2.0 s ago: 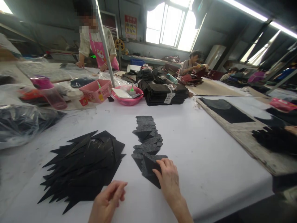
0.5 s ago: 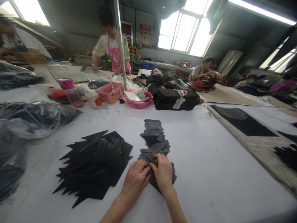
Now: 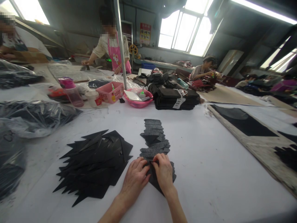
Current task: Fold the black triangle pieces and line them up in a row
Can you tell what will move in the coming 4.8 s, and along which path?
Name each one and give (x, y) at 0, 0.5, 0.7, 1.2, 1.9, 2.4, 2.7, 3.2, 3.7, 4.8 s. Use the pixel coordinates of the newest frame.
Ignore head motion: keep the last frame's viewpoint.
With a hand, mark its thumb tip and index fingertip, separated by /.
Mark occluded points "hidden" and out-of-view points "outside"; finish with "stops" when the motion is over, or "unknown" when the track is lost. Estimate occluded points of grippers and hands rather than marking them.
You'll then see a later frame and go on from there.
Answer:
black triangle piece: (152, 169) (162, 177) (179, 173) outside outside outside outside outside stops
left hand: (147, 173)/(150, 168) (148, 173)/(151, 168) (148, 173)/(151, 167) (148, 172)/(150, 170) (148, 173)/(150, 174) (145, 206)/(146, 209) (146, 206)/(145, 209) (146, 208)/(150, 201) (146, 207)/(147, 205) (144, 206)/(146, 204)
right hand: (156, 162)/(154, 163) (167, 171)/(169, 173) (186, 172)/(187, 171) (169, 202)/(169, 190) (154, 208)/(152, 197) (152, 206)/(150, 197) (155, 207)/(153, 202) (155, 210)/(151, 205) (153, 212)/(151, 203) (153, 211)/(147, 205)

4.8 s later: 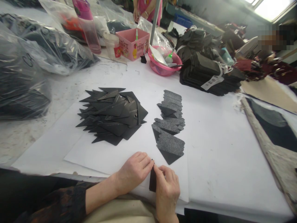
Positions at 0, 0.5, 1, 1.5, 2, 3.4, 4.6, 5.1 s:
black triangle piece: (153, 178) (153, 179) (152, 178) (149, 172) (150, 173) (150, 168) stops
left hand: (152, 165)/(154, 164) (152, 165)/(153, 164) (149, 165)/(153, 162) (146, 162)/(151, 158) (145, 164)/(151, 158) (145, 161)/(152, 157) (150, 168)/(156, 164) (153, 172)/(159, 168)
right hand: (159, 170)/(154, 164) (158, 171)/(154, 164) (157, 169)/(153, 163) (153, 163)/(150, 158) (156, 169)/(153, 165) (160, 174)/(156, 167) (163, 178)/(158, 173) (163, 180)/(159, 173)

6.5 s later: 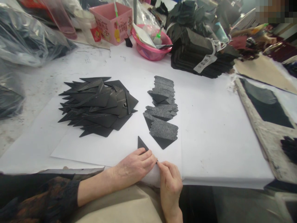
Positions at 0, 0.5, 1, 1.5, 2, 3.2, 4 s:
left hand: (151, 164)/(156, 160) (151, 165)/(157, 160) (153, 165)/(157, 162) (152, 166)/(156, 163) (152, 166)/(158, 162) (150, 165)/(156, 160) (155, 157)/(157, 157)

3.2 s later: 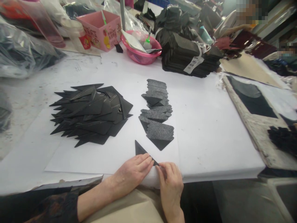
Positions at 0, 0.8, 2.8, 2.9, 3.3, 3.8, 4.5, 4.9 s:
black triangle piece: (142, 152) (143, 154) (91, 126) (91, 126) hidden hidden hidden hidden
black triangle piece: (161, 141) (161, 141) (159, 143) (158, 142) (157, 139) (156, 138) (157, 161) (153, 164)
left hand: (149, 168)/(154, 162) (153, 159)/(156, 158) unknown
right hand: (159, 167)/(159, 166) (159, 166)/(158, 168) (165, 146)/(162, 144) (163, 144)/(162, 139) (159, 142)/(160, 137) (160, 141)/(161, 142) (160, 157)/(158, 153) (156, 159)/(152, 154)

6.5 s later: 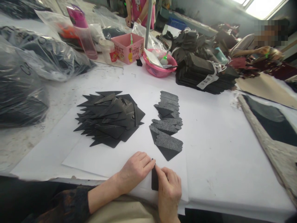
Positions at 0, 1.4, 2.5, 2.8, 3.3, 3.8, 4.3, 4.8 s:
black triangle piece: (155, 177) (155, 178) (152, 173) (152, 173) (152, 172) (152, 171) stops
right hand: (160, 173)/(156, 166) (160, 173)/(156, 166) (159, 172)/(156, 167) (159, 173)/(156, 166) (158, 172)/(154, 164) (161, 175)/(158, 170) (161, 178)/(157, 169) (165, 183)/(160, 175)

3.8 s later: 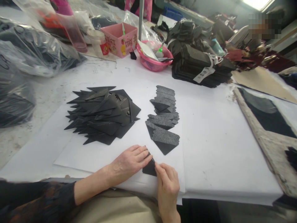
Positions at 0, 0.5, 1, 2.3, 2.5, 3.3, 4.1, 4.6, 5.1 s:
black triangle piece: (149, 166) (151, 166) (151, 166) (152, 163) (152, 162) (150, 159) stops
left hand: (146, 161)/(152, 157) (149, 164)/(154, 160) (150, 165)/(155, 161) (155, 173)/(160, 169) (155, 173)/(160, 169) (157, 177)/(163, 173) (158, 179)/(164, 175) stops
right hand: (158, 169)/(155, 164) (158, 172)/(155, 163) (162, 177)/(158, 170) (166, 182)/(164, 178) (167, 183)/(163, 177) (167, 183)/(165, 179) (168, 185)/(165, 180) stops

